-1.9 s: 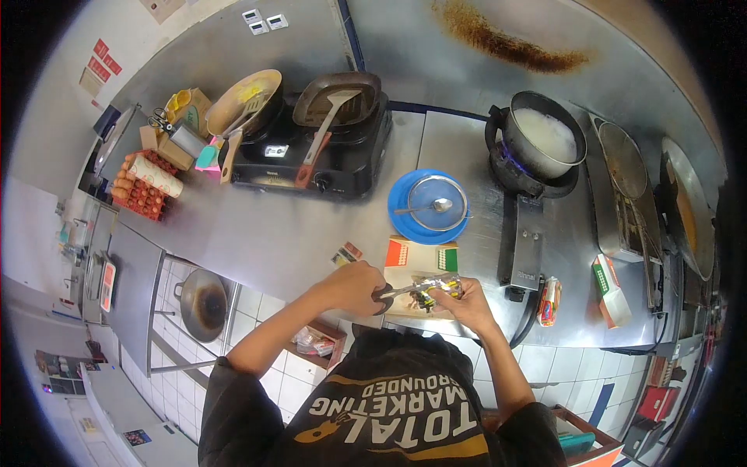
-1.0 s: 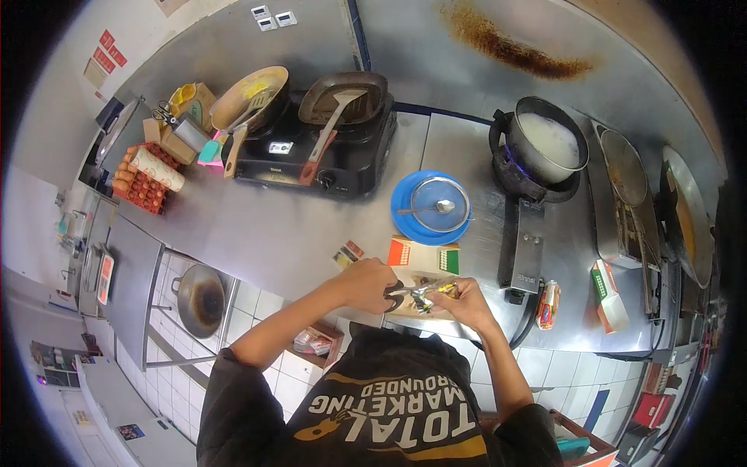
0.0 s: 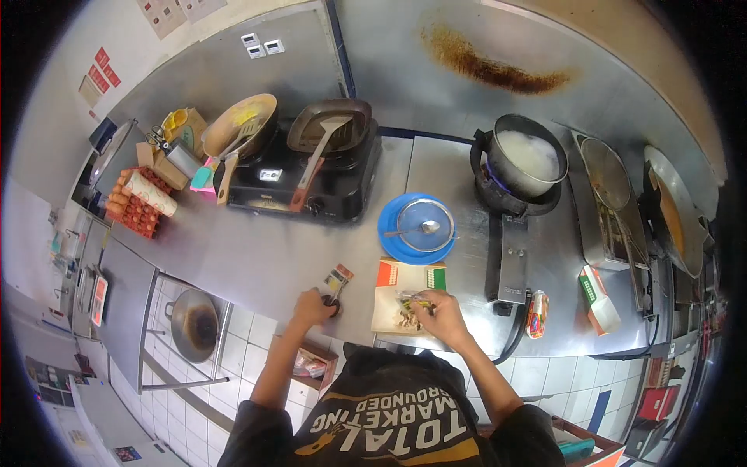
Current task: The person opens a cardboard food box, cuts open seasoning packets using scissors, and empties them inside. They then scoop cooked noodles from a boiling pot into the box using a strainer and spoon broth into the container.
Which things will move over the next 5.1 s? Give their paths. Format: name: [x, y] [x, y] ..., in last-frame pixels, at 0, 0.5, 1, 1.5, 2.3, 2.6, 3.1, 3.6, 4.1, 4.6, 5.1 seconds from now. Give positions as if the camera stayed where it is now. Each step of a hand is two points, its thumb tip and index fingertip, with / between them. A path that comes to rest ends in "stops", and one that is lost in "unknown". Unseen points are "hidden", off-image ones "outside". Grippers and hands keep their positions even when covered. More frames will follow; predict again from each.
silver and yellow foil seasoning packet: [414, 304] [397, 298] [407, 306] [414, 307] [419, 309] [419, 308] [420, 308] [418, 308] [407, 304] [299, 335] [269, 375]
left hand: [336, 308]/[323, 306] [392, 308]/[392, 301] [398, 311]/[400, 312] [390, 311]/[390, 306] [405, 311]/[406, 306] [406, 311]/[405, 307] [405, 312]/[403, 310] [403, 310]/[405, 306] [402, 309]/[404, 302] [294, 332]/[306, 336] [268, 373]/[277, 374]
right hand: [415, 305]/[417, 300] [400, 300]/[399, 302] [423, 288]/[417, 287] [436, 306]/[436, 304] [428, 317]/[424, 309] [430, 316]/[427, 309] [433, 319]/[428, 311] [430, 320]/[426, 310] [418, 314]/[422, 299] [305, 331]/[304, 326] [278, 375]/[277, 367]

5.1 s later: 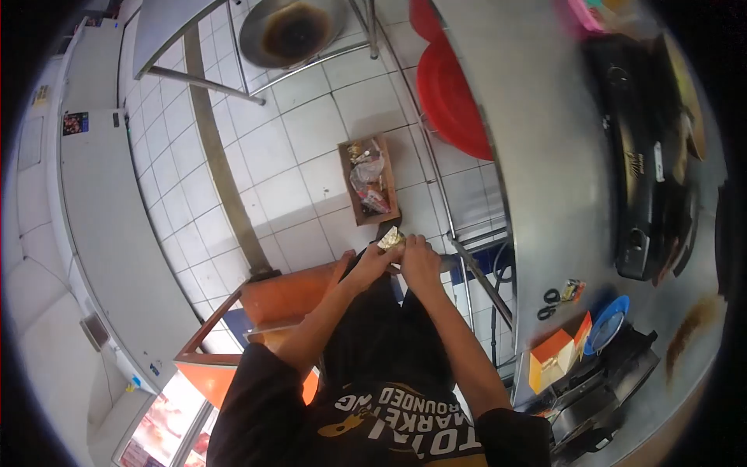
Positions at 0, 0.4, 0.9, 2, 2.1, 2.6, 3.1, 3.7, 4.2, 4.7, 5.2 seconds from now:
black-handled scissors: [554, 302] [554, 302] [554, 302] [554, 300] [554, 299] [559, 359] [564, 390] [566, 391] [564, 388] stops
silver and yellow foil seasoning packet: [391, 239] [388, 230] [368, 218] hidden hidden hidden hidden hidden hidden hidden hidden
orange, black and yellow sauce sachet: [573, 292] [573, 292] [573, 292] [602, 415] [585, 406] [564, 404] [565, 397] stops
left hand: [403, 248]/[405, 252] [398, 235]/[402, 236] [368, 217]/[367, 219] [553, 323]/[556, 311] [554, 323]/[557, 310] [561, 384]/[562, 377] [562, 413]/[569, 405] [565, 413]/[571, 405] [563, 409]/[570, 403] [562, 410]/[568, 404] [560, 407]/[566, 398]
right hand: [403, 252]/[411, 243] [401, 244]/[413, 221] [502, 261]/[509, 246] [613, 427]/[615, 423] [601, 420]/[602, 414] [576, 417]/[577, 411] [573, 410]/[573, 405] [571, 411]/[572, 406] [570, 412]/[571, 405] [569, 412]/[573, 403] [567, 406]/[570, 398]

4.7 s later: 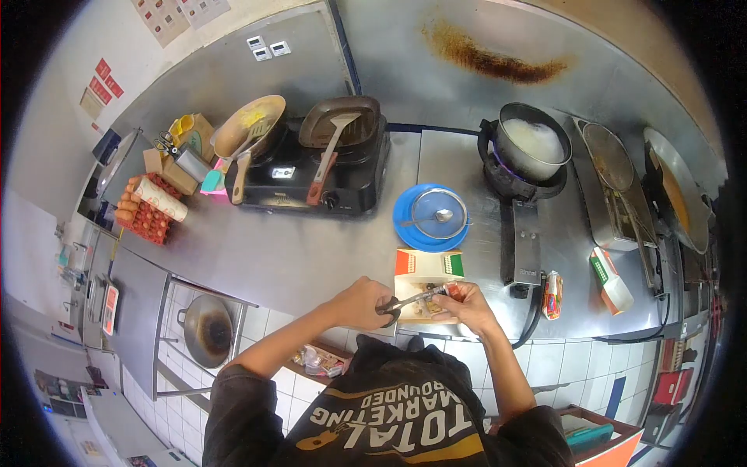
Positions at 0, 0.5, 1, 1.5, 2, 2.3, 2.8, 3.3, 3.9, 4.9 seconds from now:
orange, black and yellow sauce sachet: [442, 295] [443, 297] [441, 296] [440, 297] [437, 298] [437, 297] [435, 298] [437, 299] [435, 297] [424, 303]
left hand: [389, 318]/[376, 312] [392, 319]/[376, 311] [390, 316]/[377, 311] [393, 317]/[380, 312] [393, 317]/[382, 312] [396, 318]/[383, 312] [399, 314]/[384, 309] [401, 313]/[388, 308] [403, 311]/[391, 305] [411, 319]/[396, 317]
right hand: [435, 299]/[431, 291] [433, 299]/[430, 292] [433, 298]/[435, 298] [431, 301]/[434, 302] [428, 303]/[431, 305] [426, 303]/[428, 302] [423, 302]/[427, 303] [424, 303]/[427, 302] [427, 305]/[428, 303] [442, 308]/[444, 297]

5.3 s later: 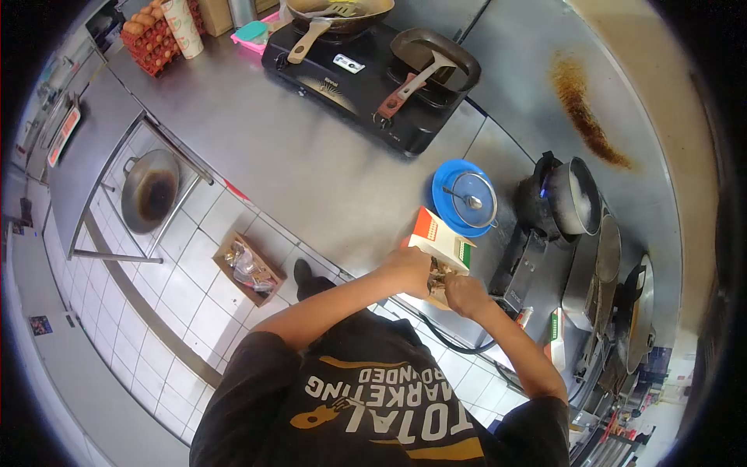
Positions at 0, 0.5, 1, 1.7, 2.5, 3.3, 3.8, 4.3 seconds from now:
black-handled scissors: [433, 276] [431, 275] [416, 276] [223, 316] [220, 243] [322, 260] [414, 271] [404, 402]
orange, black and yellow sauce sachet: [441, 278] [440, 274] [439, 276] [263, 259] hidden hidden hidden hidden
left hand: [420, 291]/[414, 275] [412, 284]/[411, 270] [396, 288]/[392, 277] [233, 318]/[232, 321] [223, 251]/[218, 249] [347, 227]/[341, 217] [421, 277]/[422, 274] [412, 405]/[402, 407]
right hand: [449, 288]/[453, 285] [442, 286]/[449, 286] [444, 282]/[448, 281] [266, 266]/[264, 263] [282, 270]/[250, 258] [457, 388]/[455, 373] [382, 416]/[385, 405] [360, 451]/[368, 445]

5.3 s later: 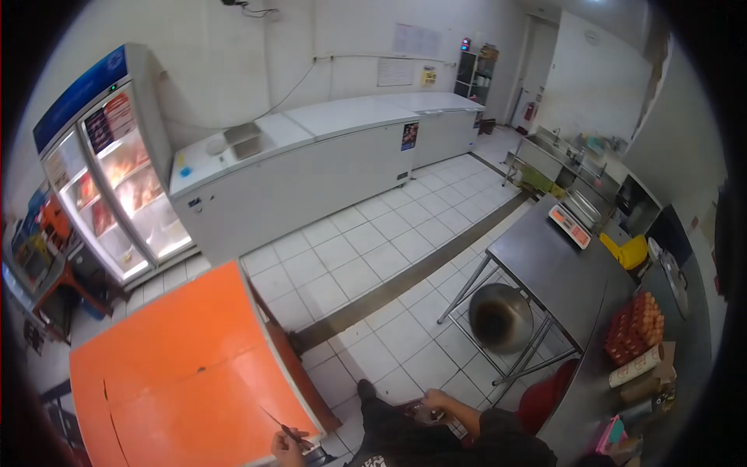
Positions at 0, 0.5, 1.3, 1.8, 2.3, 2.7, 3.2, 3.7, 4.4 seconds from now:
black-handled scissors: [288, 433] [358, 288] [399, 196] [449, 187] [505, 174] [534, 168] [542, 185] [549, 177] [518, 129]
purple cloth: hidden hidden [577, 210] [577, 210] [577, 210] [577, 210] [577, 210] [576, 197] [514, 131]
left hand: [282, 429]/[292, 435] [335, 322]/[330, 332] [403, 197]/[398, 202] [454, 188]/[447, 190] unknown
right hand: [420, 403]/[425, 400] [431, 329]/[432, 331] [468, 226]/[471, 232] [505, 190]/[506, 194] unknown

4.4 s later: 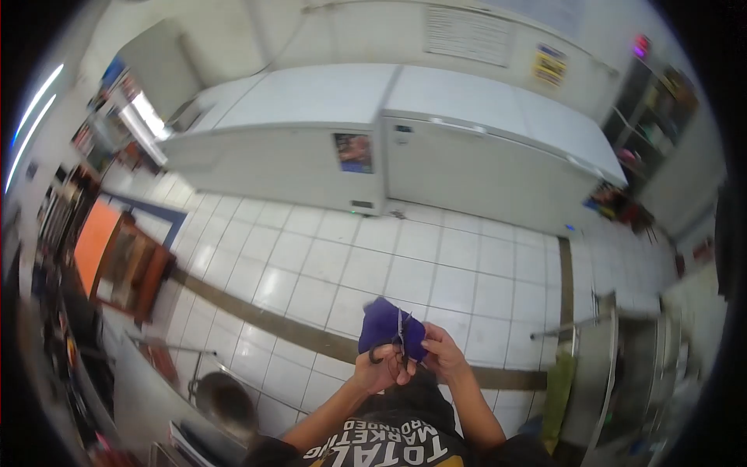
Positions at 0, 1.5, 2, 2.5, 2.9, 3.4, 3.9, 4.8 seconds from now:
black-handled scissors: [398, 339] [120, 247] [98, 267] [82, 289] [71, 292] [68, 303] [61, 323] [57, 339]
purple cloth: [390, 327] [125, 245] [105, 260] [84, 276] [77, 286] [74, 297] [66, 313] [61, 339]
left hand: [385, 347]/[412, 355] [124, 249]/[118, 251] [100, 265]/[98, 271] [84, 285]/[81, 293] [75, 286]/[70, 290] [71, 298]/[67, 301] [60, 321]/[62, 320] [56, 341]/[58, 333]
right hand: [424, 342]/[411, 338] [124, 247]/[125, 246] [103, 260]/[105, 263] [82, 274]/[84, 277] [76, 287]/[77, 291] [73, 298]/[74, 299] [65, 308]/[66, 311] [60, 342]/[61, 340]

